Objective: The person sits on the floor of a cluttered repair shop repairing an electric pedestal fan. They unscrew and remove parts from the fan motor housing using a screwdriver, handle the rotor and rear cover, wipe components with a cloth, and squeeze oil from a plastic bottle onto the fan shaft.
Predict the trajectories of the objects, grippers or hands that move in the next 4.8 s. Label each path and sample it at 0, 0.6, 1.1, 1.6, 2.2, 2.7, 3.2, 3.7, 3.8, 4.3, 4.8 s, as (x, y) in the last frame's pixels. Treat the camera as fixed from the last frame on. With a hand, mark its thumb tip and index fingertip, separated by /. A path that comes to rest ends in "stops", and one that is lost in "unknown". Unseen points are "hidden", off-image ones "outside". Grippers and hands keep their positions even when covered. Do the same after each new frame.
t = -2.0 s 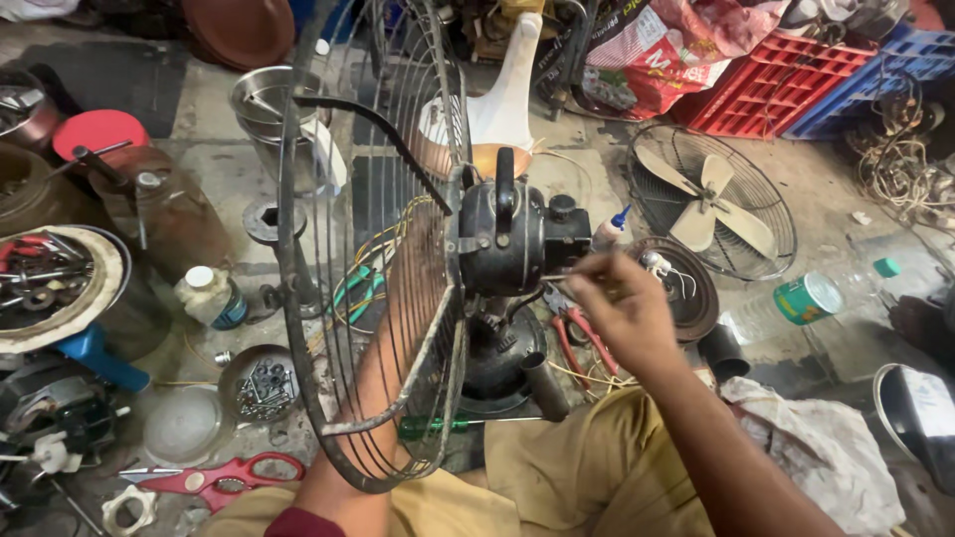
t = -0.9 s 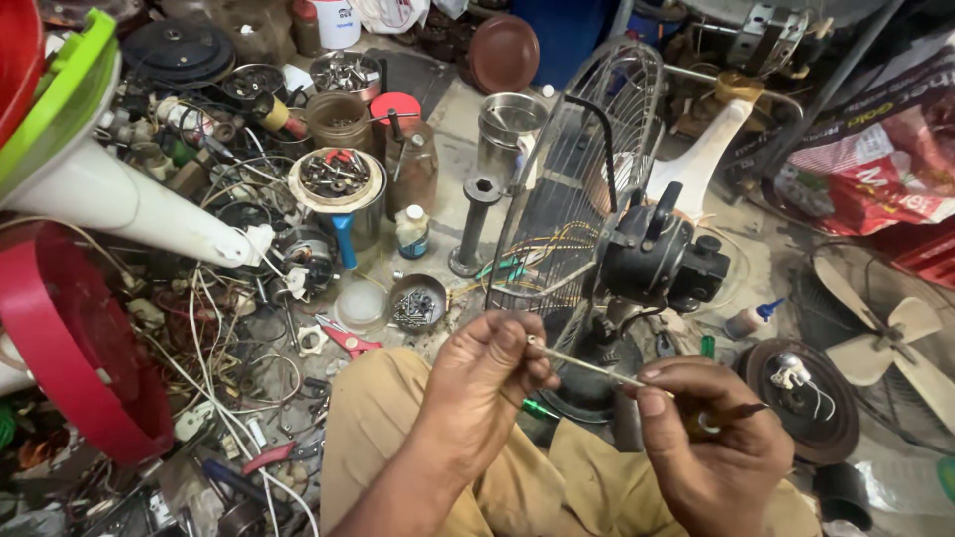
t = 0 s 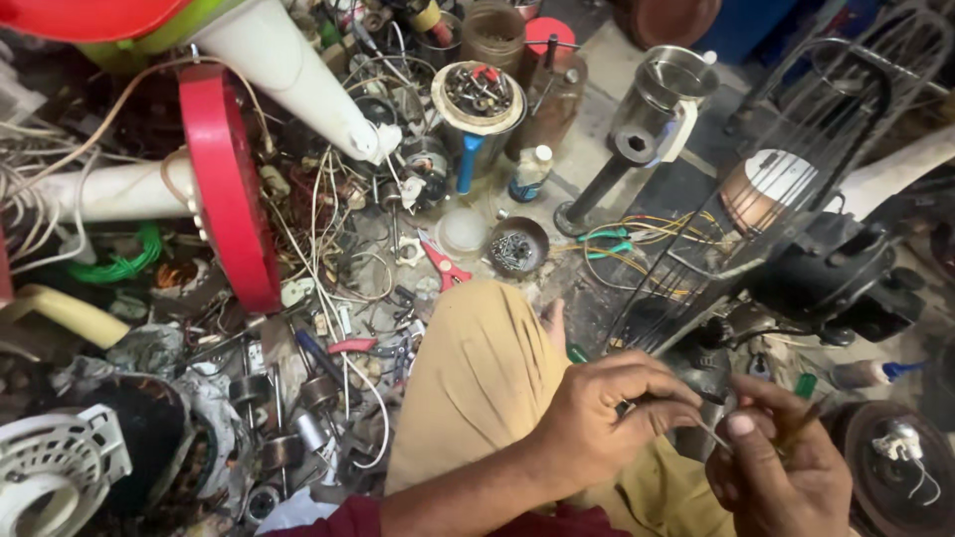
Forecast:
black electric fan with wire guard: (798, 272) (798, 272) (798, 272) (798, 272) (798, 272) (777, 270) (785, 244) (785, 244) (785, 244) (747, 294) (789, 414)
long thin metal bolt: (713, 434) (686, 460) hidden hidden hidden hidden hidden hidden hidden hidden hidden
red-handled pliers: (767, 403) (767, 403) (767, 403) (767, 403) (767, 403) (767, 403) (767, 403) (767, 403) (769, 390) (892, 458) outside
yellow-handled screwdriver: (798, 427) (752, 461) (745, 432) (734, 497) (792, 447) (756, 478) (608, 424) (608, 424) (608, 424) (608, 424) hidden
left hand: (683, 414)/(685, 397) (665, 456)/(672, 442) (580, 364)/(600, 347) (507, 223)/(507, 207) (703, 233)/(743, 218) (905, 260)/(911, 211) (663, 165)/(665, 116) (815, 345)/(821, 336) (808, 301)/(808, 295) (760, 250)/(757, 262) (782, 362)/(791, 376)
right hand: (745, 423)/(739, 390) (705, 462)/(702, 440) (727, 439)/(709, 432) (724, 507)/(736, 478) (809, 468)/(793, 454) (776, 478)/(783, 473) (707, 420)/(718, 403) (828, 355)/(825, 380) (826, 346)/(822, 378) outside/(942, 445) outside

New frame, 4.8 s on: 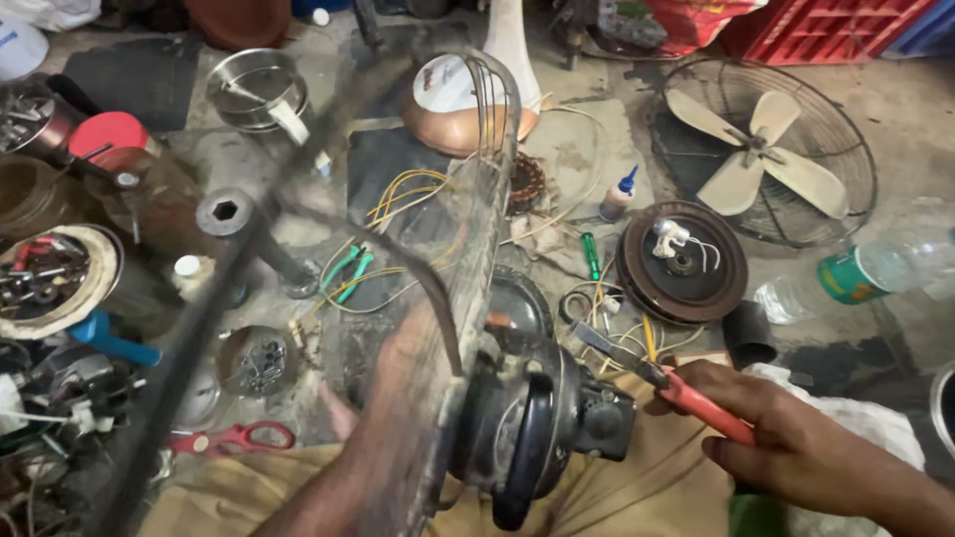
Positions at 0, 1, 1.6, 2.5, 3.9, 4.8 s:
black electric fan with wire guard: (470, 410) (476, 401) (475, 397) (478, 398) (494, 396) hidden
red-handled pliers: (664, 385) (668, 397) (668, 379) (663, 365) (653, 337) (611, 315)
left hand: (460, 340)/(491, 332) (480, 317)/(502, 305) (479, 324)/(500, 310) (473, 327)/(492, 309) (462, 327)/(477, 303) unknown
right hand: (721, 448)/(677, 393) (736, 475)/(668, 421) (738, 439)/(702, 427) (702, 413)/(674, 372) (683, 369)/(696, 295) (576, 325)/(599, 288)

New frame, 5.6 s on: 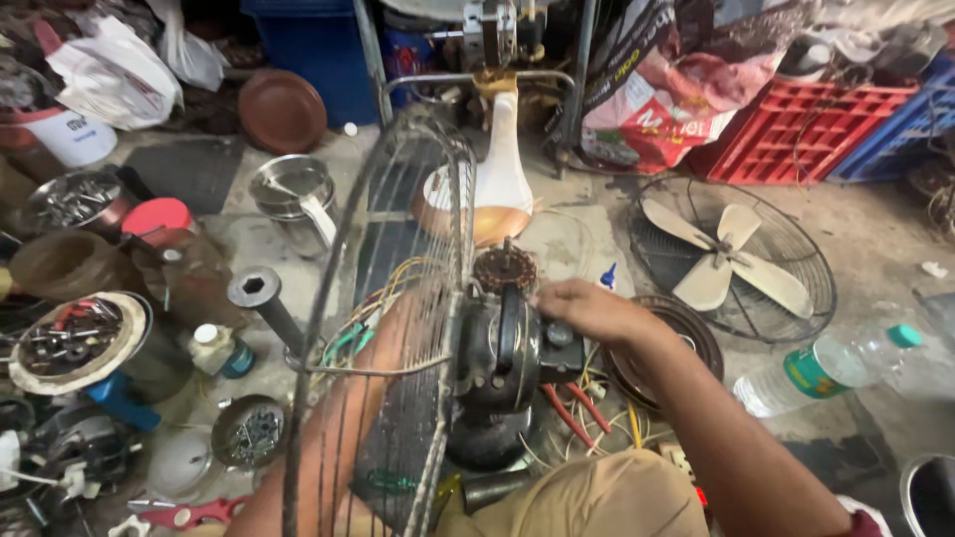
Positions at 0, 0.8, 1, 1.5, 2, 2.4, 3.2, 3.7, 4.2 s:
right hand: (507, 296)/(506, 313) (532, 305)/(526, 311) (532, 302)/(527, 313) (536, 304)/(533, 313) (539, 304)/(535, 309) (534, 304)/(533, 315) (539, 301)/(532, 313) (533, 296)/(536, 314) (537, 297)/(533, 306)

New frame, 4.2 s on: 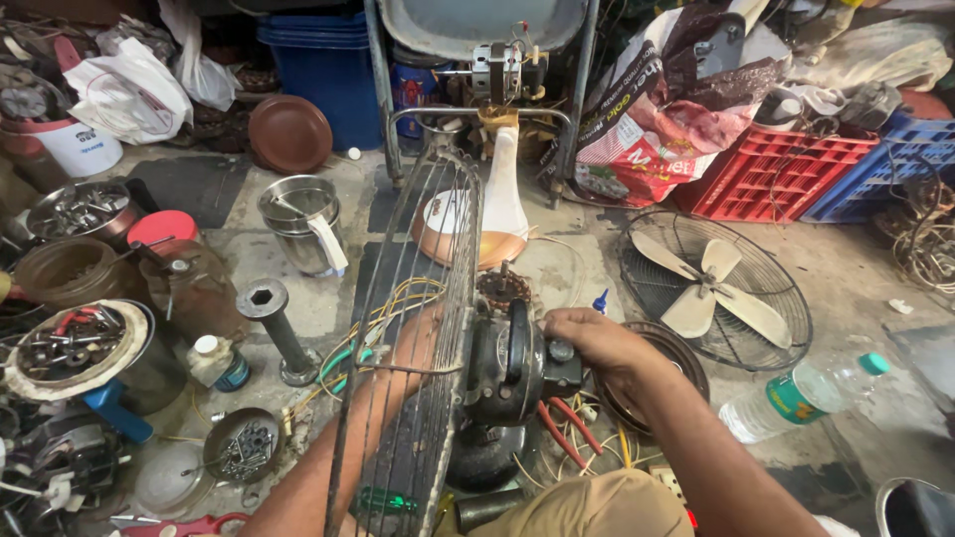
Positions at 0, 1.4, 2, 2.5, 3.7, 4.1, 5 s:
long thin metal bolt: hidden hidden (212, 318) (321, 462) (280, 445) outside hidden
left hand: (470, 312)/(478, 304) (443, 312)/(445, 302) (189, 316)/(197, 318) (138, 499)/(136, 477) (72, 487)/(110, 467) outside (263, 424)/(252, 390)
right hand: (531, 318)/(527, 327) (525, 327)/(520, 325) (694, 358)/(687, 348) (469, 450)/(463, 412) (430, 428)/(461, 423) (334, 506)/(359, 393) (623, 465)/(612, 447)

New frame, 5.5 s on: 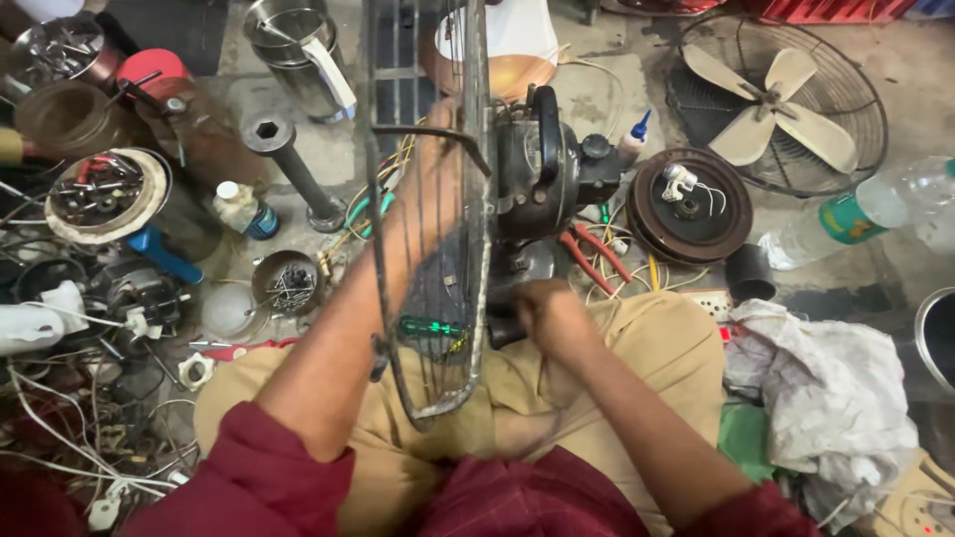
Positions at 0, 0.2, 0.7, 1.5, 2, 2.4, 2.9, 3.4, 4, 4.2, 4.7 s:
black electric fan with wire guard: (504, 172) (505, 173) (508, 183) (518, 190) (522, 189) (514, 183) (505, 178) (526, 170) (494, 146) stops
yellow-handled screwdriver: (457, 345) (480, 338) (540, 320) (557, 289) (523, 272) (612, 272) (624, 198) (621, 209) (599, 201) (605, 195) (607, 195)
left hand: (450, 114)/(479, 102) (511, 130)/(505, 123) (517, 136)/(509, 131) (528, 136)/(514, 123) (525, 146)/(508, 138) (524, 143)/(517, 134) (310, 42)/(312, 17) (506, 187)/(572, 104) (464, 183)/(529, 104) stops
right hand: (507, 299)/(491, 281) (459, 336)/(443, 311) (537, 325)/(537, 305) (567, 273)/(536, 288) (536, 249)/(507, 264) (573, 262)/(581, 241) (572, 226)/(586, 183) (560, 226)/(588, 191) (540, 208)/(579, 179) (544, 209)/(581, 177) (546, 214)/(582, 179)

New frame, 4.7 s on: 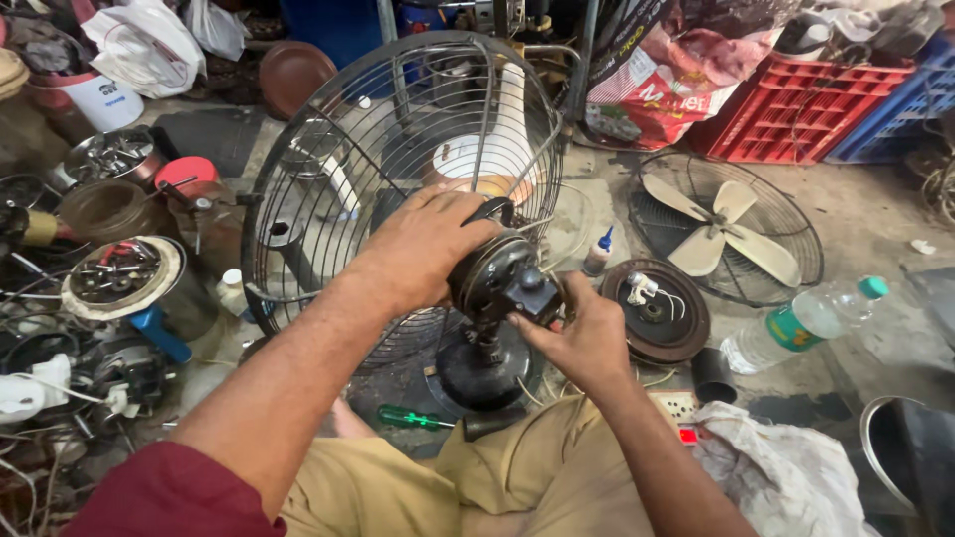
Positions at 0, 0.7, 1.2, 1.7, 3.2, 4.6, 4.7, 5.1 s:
black electric fan with wire guard: (470, 261) (470, 267) (475, 264) (469, 262) (473, 258) (476, 272) (480, 276) (483, 279)
left hand: (448, 290)/(502, 230) (449, 294)/(502, 227) (461, 292)/(503, 235) (426, 311)/(397, 242) (504, 337)/(501, 349) (540, 239)/(529, 195) (544, 241)/(531, 202) (538, 237)/(525, 196)

